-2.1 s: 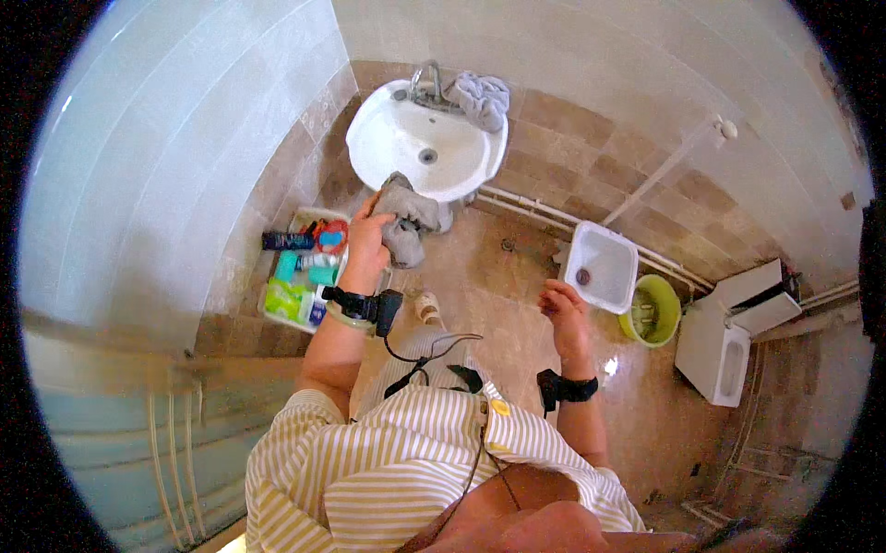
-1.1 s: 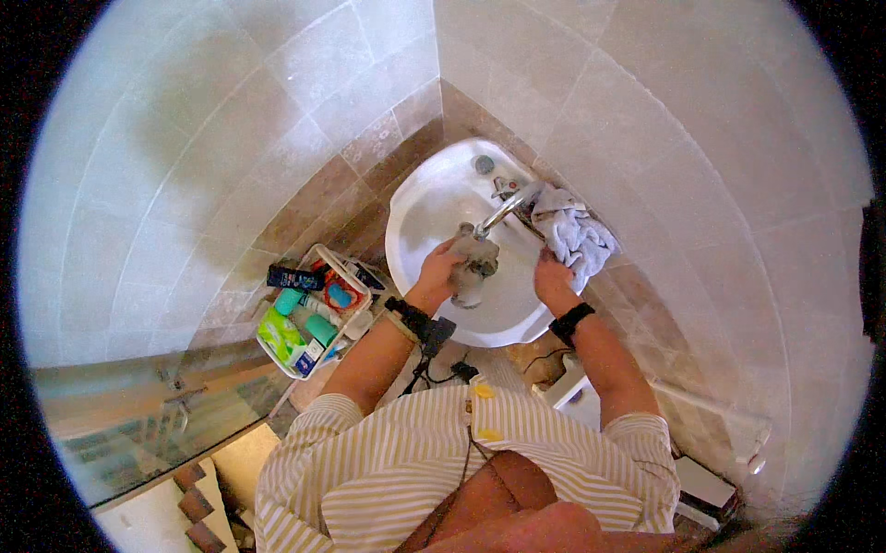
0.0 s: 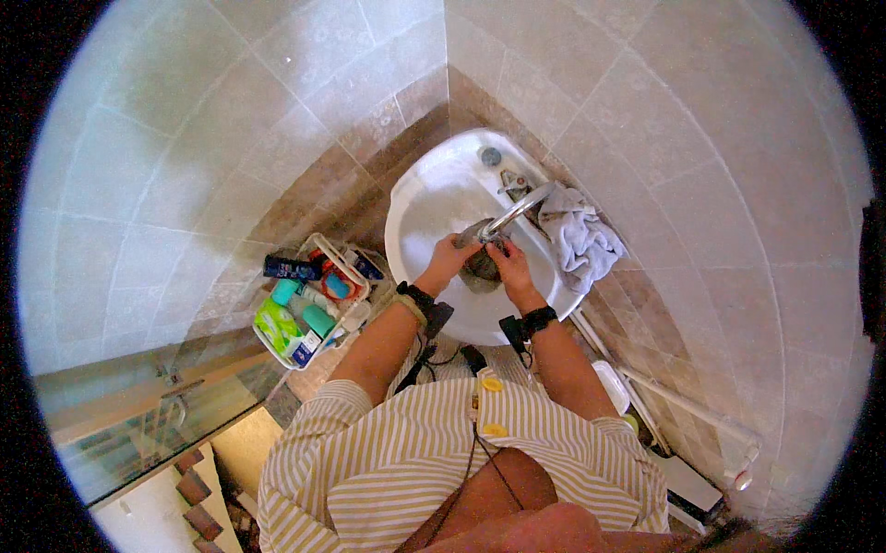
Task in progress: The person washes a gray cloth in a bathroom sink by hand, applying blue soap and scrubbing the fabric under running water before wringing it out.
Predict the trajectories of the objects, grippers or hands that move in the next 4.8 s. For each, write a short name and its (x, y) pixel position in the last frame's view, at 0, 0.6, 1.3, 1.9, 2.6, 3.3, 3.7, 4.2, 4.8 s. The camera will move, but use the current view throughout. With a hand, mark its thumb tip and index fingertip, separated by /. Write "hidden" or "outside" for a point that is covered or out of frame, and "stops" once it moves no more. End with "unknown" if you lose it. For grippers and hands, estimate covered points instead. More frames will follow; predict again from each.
gray cloth: (480, 261) (483, 241) (473, 256) (473, 257) (469, 255) (468, 260) (470, 255) (473, 259) (485, 249)
left hand: (472, 242)/(469, 242) (486, 240)/(490, 230) (465, 234)/(457, 233) (480, 234)/(480, 221) (465, 225)/(464, 222) (467, 234)/(459, 231) (462, 227)/(460, 228) (472, 239)/(469, 239) (487, 241)/(490, 227)
right hand: (489, 245)/(489, 245) (493, 251)/(502, 233) (490, 256)/(495, 242) (481, 266)/(484, 252) (487, 269)/(491, 255) (487, 267)/(488, 255) (505, 257)/(513, 248) (496, 270)/(497, 257) (494, 235)/(493, 227)

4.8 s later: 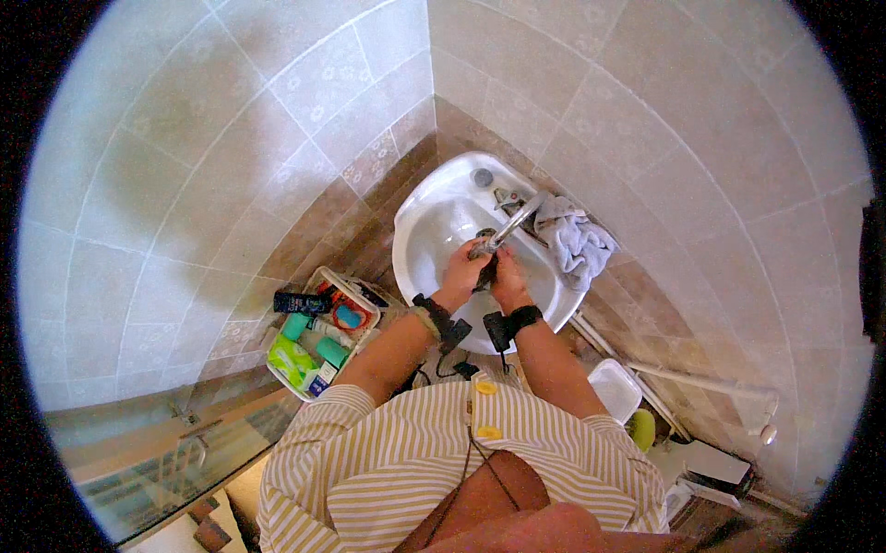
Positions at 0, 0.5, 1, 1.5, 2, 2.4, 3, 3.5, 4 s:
gray cloth: (485, 263) (486, 265) (482, 274) (470, 280) (465, 275) (469, 271) (480, 267) (478, 273) (456, 273)
left hand: (485, 255)/(486, 242) (473, 236)/(487, 240) (482, 254)/(484, 254) (480, 254)/(479, 255) (470, 252)/(469, 244) (471, 247)/(469, 246) (482, 243)/(494, 250) (473, 255)/(477, 259) (449, 275)/(452, 250)
right hand: (491, 248)/(489, 242) (479, 255)/(466, 248) (487, 257)/(478, 257) (485, 250)/(481, 244) (484, 260)/(482, 257) (488, 272)/(487, 264) (485, 259)/(472, 253) (495, 258)/(479, 254) (456, 284)/(464, 265)

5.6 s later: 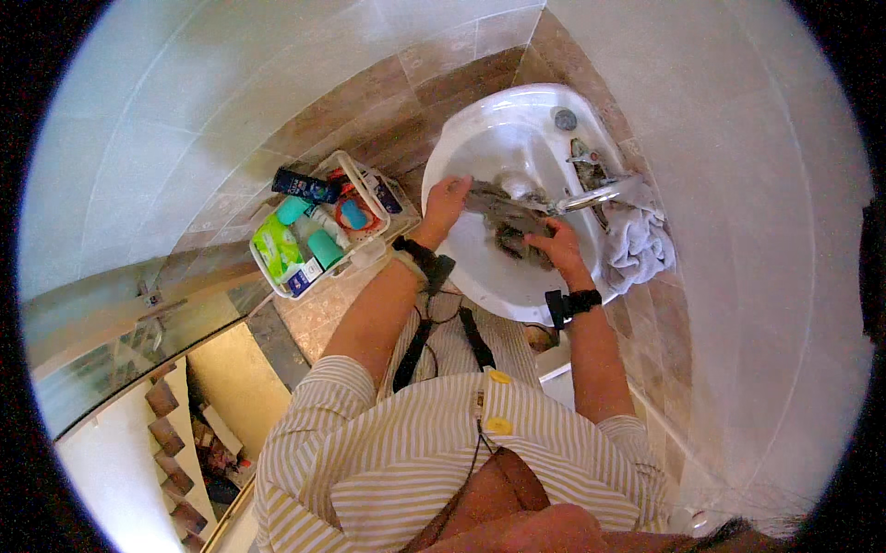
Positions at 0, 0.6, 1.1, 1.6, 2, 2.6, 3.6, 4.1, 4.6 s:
gray cloth: (508, 220) (514, 214) (522, 207) (516, 226) (503, 220) (503, 214) (505, 221) (516, 211) (524, 218)
left hand: (471, 190)/(469, 181) (505, 230)/(507, 219) (522, 223)/(512, 186) (523, 223)/(510, 213) (486, 213)/(487, 202) (503, 187)/(516, 188) (503, 211)/(495, 199) (521, 217)/(510, 193) (530, 231)/(526, 198)
right hand: (528, 234)/(534, 224) (523, 222)/(512, 216) (544, 203)/(524, 199) (520, 211)/(520, 208) (546, 228)/(546, 218) (512, 225)/(521, 208) (518, 211)/(508, 208) (527, 208)/(516, 210) (538, 207)/(528, 205)

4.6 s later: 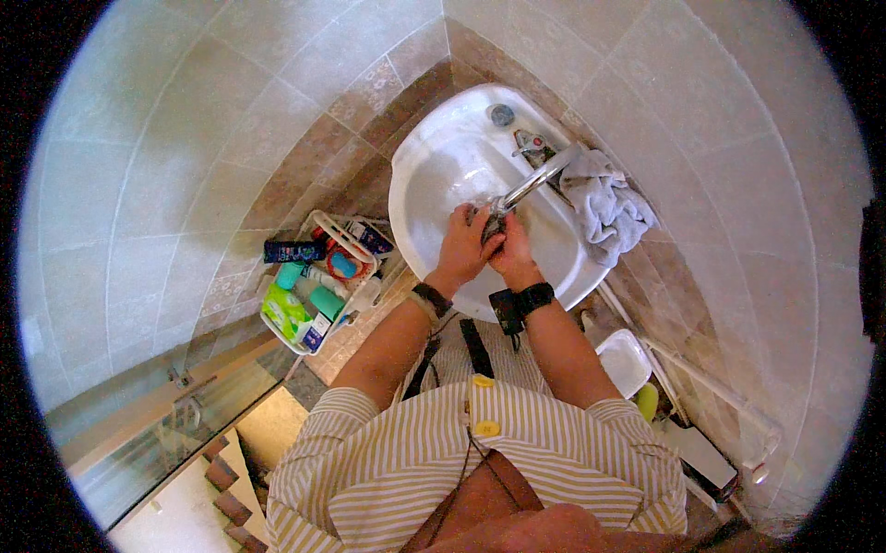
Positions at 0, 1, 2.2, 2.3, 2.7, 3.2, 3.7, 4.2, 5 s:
gray cloth: (491, 223) (492, 233) (471, 240) (477, 242) (488, 221) (459, 230) (470, 234) (476, 225) (494, 225)
left hand: (499, 233)/(486, 204) (462, 219)/(459, 228) (451, 231)/(460, 225) (464, 240)/(467, 227) (480, 234)/(482, 221) (505, 210)/(493, 192) (510, 221)/(510, 211) (465, 180)/(471, 180) (506, 238)/(504, 226)
right hand: (505, 208)/(494, 209) (531, 206)/(515, 203) (503, 222)/(499, 204) (504, 217)/(497, 201) (499, 212)/(490, 194) (499, 214)/(480, 206) (512, 214)/(497, 201) (485, 218)/(471, 203) (523, 208)/(499, 202)

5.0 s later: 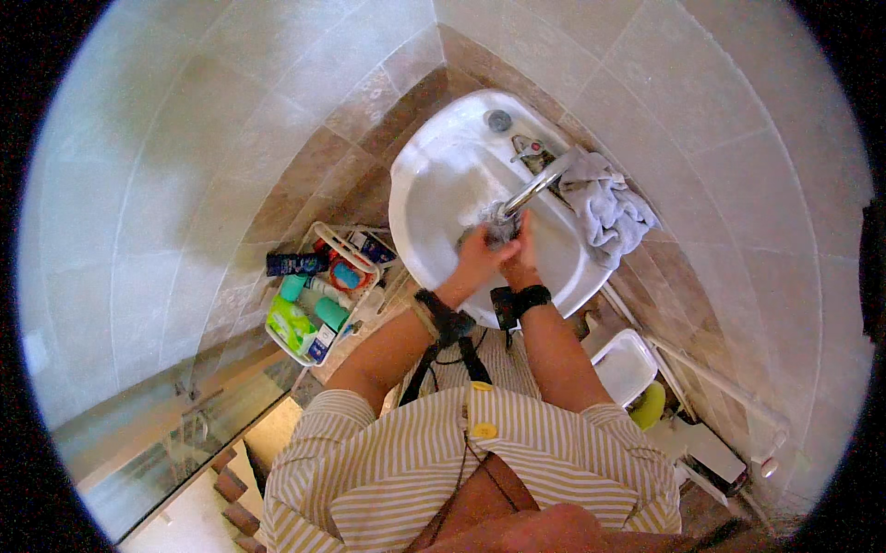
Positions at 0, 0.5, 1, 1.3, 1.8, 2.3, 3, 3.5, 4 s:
gray cloth: (496, 231) (486, 228) (480, 231) (478, 247) (496, 238) (492, 234) (491, 248) (501, 241) (501, 236)
left hand: (509, 244)/(507, 232) (511, 227)/(506, 216) (504, 219)/(497, 205) (468, 211)/(465, 194) (467, 243)/(470, 230) (478, 228)/(480, 208) (485, 211)/(481, 216) (474, 248)/(473, 232) (473, 217)/(473, 218)
right hand: (525, 213)/(500, 208) (504, 225)/(480, 224) (497, 226)/(480, 224) (490, 240)/(481, 231) (530, 227)/(523, 215) (515, 219)/(500, 210) (504, 216)/(500, 212) (509, 231)/(506, 216) (536, 221)/(524, 219)

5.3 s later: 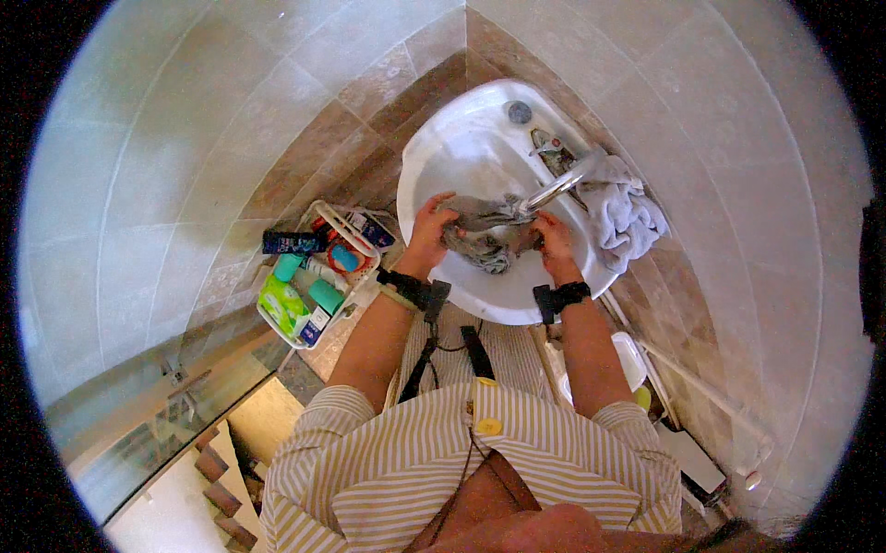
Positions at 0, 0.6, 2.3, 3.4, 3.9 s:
gray cloth: (487, 231) (508, 219) (506, 212) (486, 233) (490, 234)
left hand: (457, 215)/(458, 198) (517, 224)/(517, 203) (508, 222)/(500, 194) (450, 233)/(452, 219) (456, 246)/(458, 232)
right hand: (532, 220)/(525, 217) (519, 216)/(508, 207) (514, 206)/(499, 199) (523, 242)/(523, 220) (524, 206)/(533, 191)

